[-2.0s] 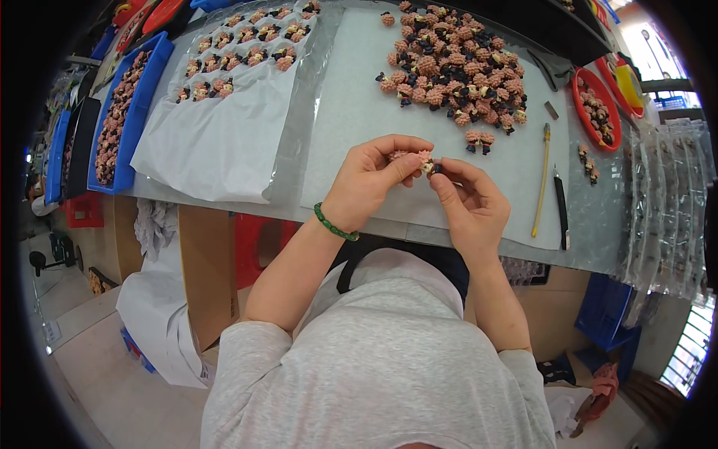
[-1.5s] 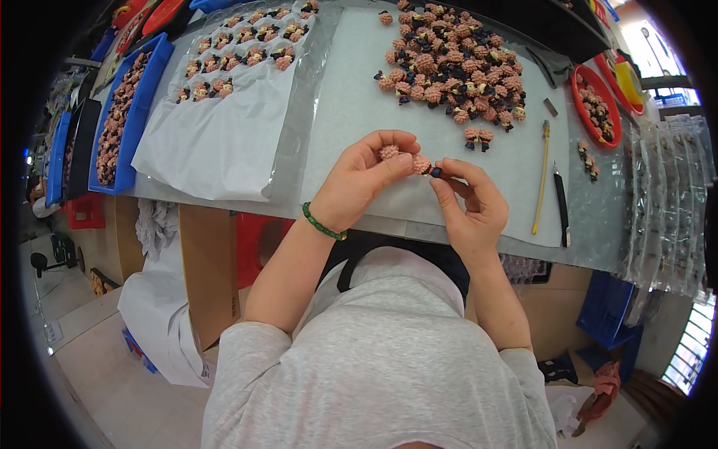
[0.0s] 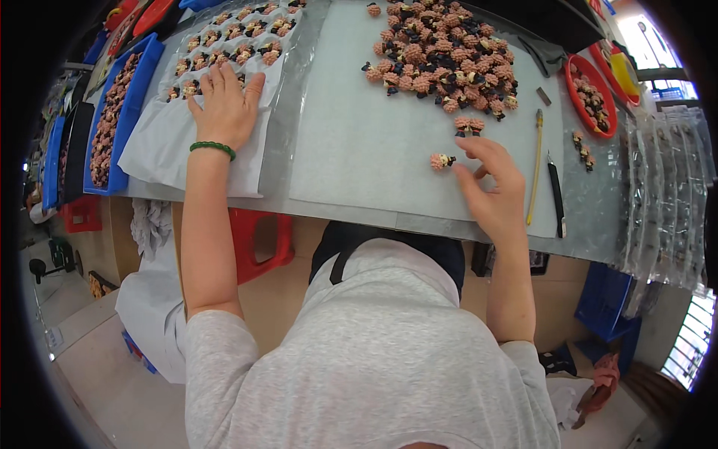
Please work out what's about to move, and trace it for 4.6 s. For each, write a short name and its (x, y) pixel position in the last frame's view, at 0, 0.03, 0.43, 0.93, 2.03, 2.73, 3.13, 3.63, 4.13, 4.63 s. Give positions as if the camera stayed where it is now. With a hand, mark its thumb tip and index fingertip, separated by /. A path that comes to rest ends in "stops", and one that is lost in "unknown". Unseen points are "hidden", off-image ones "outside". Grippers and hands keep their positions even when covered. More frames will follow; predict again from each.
yellow-handled brush: (535, 167) (535, 167) (535, 167) (535, 167) (535, 167) (535, 167) (535, 167) (535, 167) (537, 160) (588, 193)
pink-haired figurine: (442, 162) (441, 162) (421, 151) (424, 156) (398, 149) (400, 152) (409, 157) (420, 164) (431, 170) (427, 181)
pink-haired figurine: (461, 126) (461, 126) (461, 126) (461, 126) (432, 155) (431, 162) (429, 162) (438, 161) (461, 151) (464, 165)
left hand: (261, 77)/(227, 59) (260, 75)/(227, 55) (420, 147)/(422, 138) (413, 147)/(422, 138) (426, 140)/(432, 138) (417, 156)/(432, 141) (414, 158)/(431, 144) (422, 148)/(437, 141) (446, 141)/(457, 137) (451, 156)/(460, 151)
right hand: (466, 159)/(467, 143) (461, 161)/(462, 145) (426, 168)/(433, 147) (432, 174)/(444, 150) (442, 162)/(447, 146) (437, 177)/(447, 153) (435, 179)/(451, 149) (442, 177)/(455, 154) (539, 161)/(543, 144) (572, 166)/(558, 142)

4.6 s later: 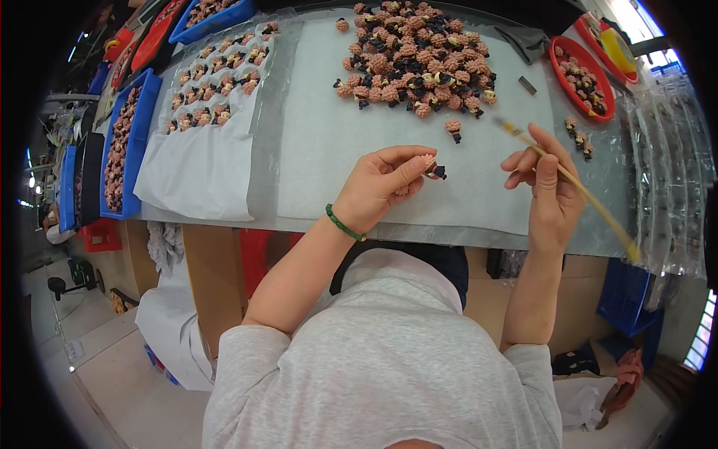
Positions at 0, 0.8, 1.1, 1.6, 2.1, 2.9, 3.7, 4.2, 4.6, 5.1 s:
yellow-handled brush: (572, 182) (532, 150) (533, 177) (500, 145) stops
pink-haired figurine: (401, 189) hidden hidden hidden hidden hidden hidden hidden (386, 170) (384, 169)
pink-haired figurine: (433, 168) (430, 173) (433, 173) (431, 170) (430, 166) (426, 165) (427, 163) (427, 166) (427, 170) (391, 164)
left hand: (421, 161)/(433, 154) (421, 166)/(433, 159) (425, 169)/(435, 158) (428, 172)/(431, 160) (426, 174)/(431, 155) (424, 172)/(428, 154) (422, 163)/(429, 156) (427, 169)/(429, 159) (381, 152)/(404, 145) (394, 179)/(393, 149)
right hand: (549, 154)/(533, 130) (494, 146)/(474, 153) (506, 135)/(504, 124) (534, 140)/(526, 114) (504, 164)/(503, 149) (454, 186)/(449, 167) (538, 173)/(544, 155) (520, 173)/(525, 155) (442, 169)/(436, 155) (405, 173)/(408, 162)

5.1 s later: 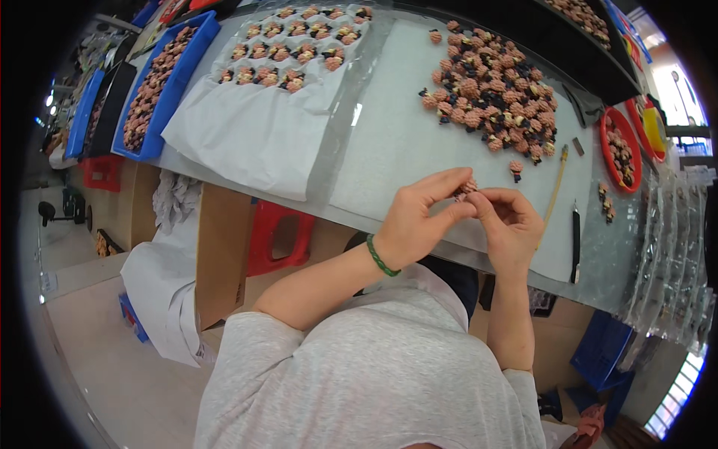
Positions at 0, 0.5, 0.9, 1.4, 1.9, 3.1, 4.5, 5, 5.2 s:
pink-haired figurine: (463, 191) (320, 83) stops
pink-haired figurine: (471, 187) (328, 83) (330, 87) stops
pink-haired figurine: (516, 171) (516, 171) (517, 170) (475, 180) (471, 185) hidden (462, 183) (252, 79) (203, 97)
pink-haired figurine: (495, 144) (495, 144) (495, 144) (495, 144) (495, 144) (477, 183) (469, 193) (257, 77) (207, 97)
left hand: (467, 201)/(471, 173) (337, 86)/(325, 64) (355, 103)/(318, 69) (465, 169)/(475, 163) (466, 170)/(474, 169) (470, 171)/(479, 171) (461, 190)/(470, 162) (269, 78)/(254, 58) (215, 92)/(204, 80)
right hand: (476, 198)/(479, 189) (482, 196)/(467, 194) (518, 179)/(524, 167) (496, 186)/(481, 179) (476, 201)/(482, 182) (482, 194)/(486, 174) (476, 195)/(480, 184) (495, 190)/(470, 185) (493, 188)/(469, 185)

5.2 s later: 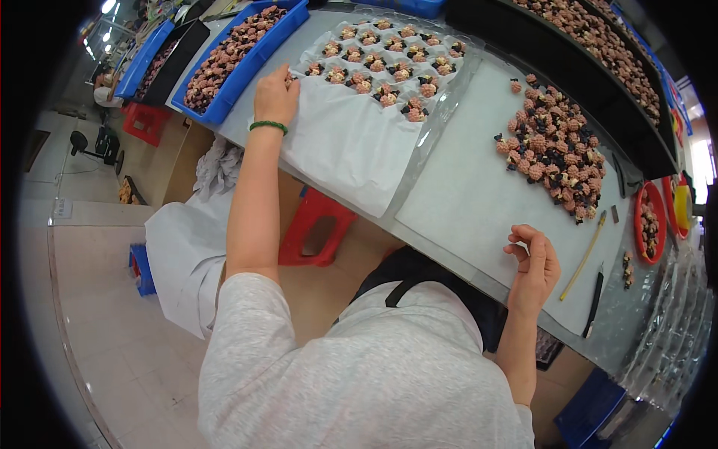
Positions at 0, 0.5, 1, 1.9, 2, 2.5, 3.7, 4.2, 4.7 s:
pink-haired figurine: (292, 80) (297, 85) (303, 91) stops
pink-haired figurine: hidden hidden (564, 196) (527, 227) (526, 225) (506, 214) (511, 207) (510, 241) hidden
pink-haired figurine: hidden hidden hidden hidden hidden (559, 183) (519, 232) (517, 243) (322, 90)
left hand: (301, 78)/(292, 62) (320, 93)/(299, 74) (483, 185)/(488, 171) (518, 214)/(528, 211) (518, 215)/(528, 210) (510, 196)/(521, 196) (514, 208)/(526, 197) (512, 250)/(526, 219) (324, 89)/(318, 72)
right hand: (540, 237)/(521, 230) (536, 209)/(537, 199) (566, 204)/(573, 194) (520, 242)/(535, 232) (517, 241)/(536, 230) (564, 180)/(568, 168) (523, 243)/(536, 230) (534, 244)/(526, 236) (544, 243)/(525, 236)

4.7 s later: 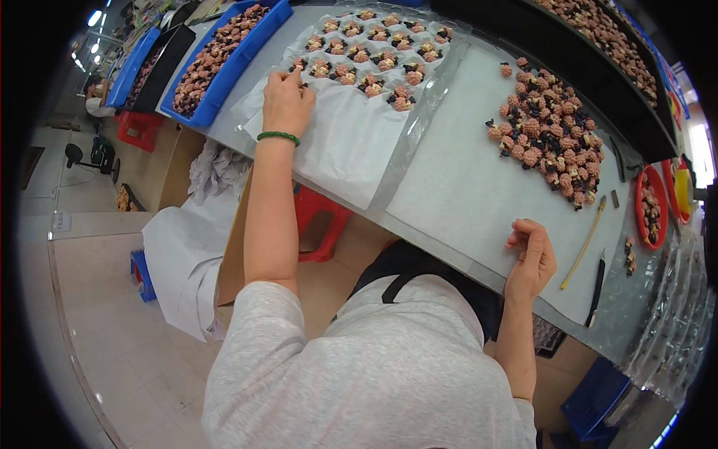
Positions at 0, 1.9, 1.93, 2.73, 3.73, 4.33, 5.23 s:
pink-haired figurine: (303, 86) (316, 96) stops
pink-haired figurine: hidden (519, 206) (521, 208) (500, 199) (505, 204) (511, 196) (506, 206)
pink-haired figurine: hidden hidden hidden (548, 166) (521, 215) (505, 224) (526, 218)
left hand: (305, 85)/(297, 69) (518, 201)/(526, 193) (519, 201)/(526, 194) (506, 180)/(517, 180) (517, 211)/(530, 195) (510, 200)/(520, 184) (524, 219)/(528, 207)
right hand: (541, 230)/(520, 223) (515, 226)/(531, 211) (516, 226)/(532, 212) (555, 174)/(554, 156) (522, 235)/(534, 219) (515, 232)/(532, 213) (525, 237)/(546, 214)

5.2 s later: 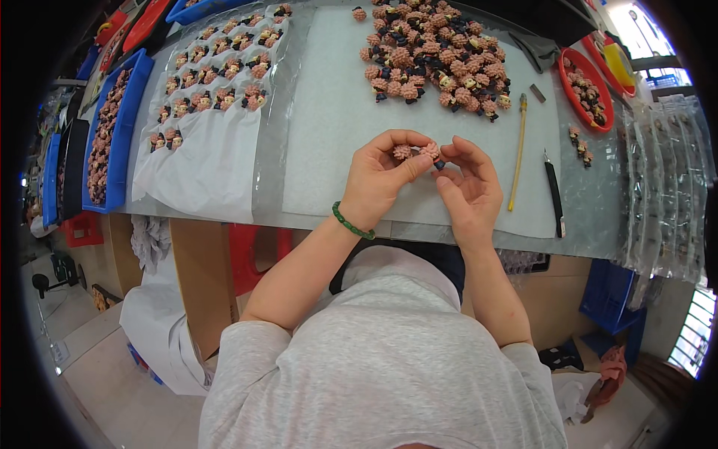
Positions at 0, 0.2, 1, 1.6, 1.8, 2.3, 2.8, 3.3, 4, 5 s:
black craft knife: (555, 195) (555, 195) (555, 195) (555, 195) (562, 197) (493, 186) stops
pink-haired figurine: (403, 152) (401, 153) (402, 155) (404, 153) (419, 153) (416, 158) (419, 159) (417, 158) hidden (416, 160)
left hand: (429, 157)/(430, 141) (428, 159)/(427, 141) (426, 162)/(425, 142) (424, 152)/(424, 139) (438, 157)/(439, 133) (436, 158)/(442, 139) (442, 165)/(444, 144) (441, 164)/(443, 144) unknown
right hand: (441, 175)/(454, 141) (435, 176)/(454, 141) (452, 163)/(453, 141) (526, 169)/(535, 152) (562, 181)/(567, 168) (469, 172)/(472, 161) (463, 170)/(469, 162) stops

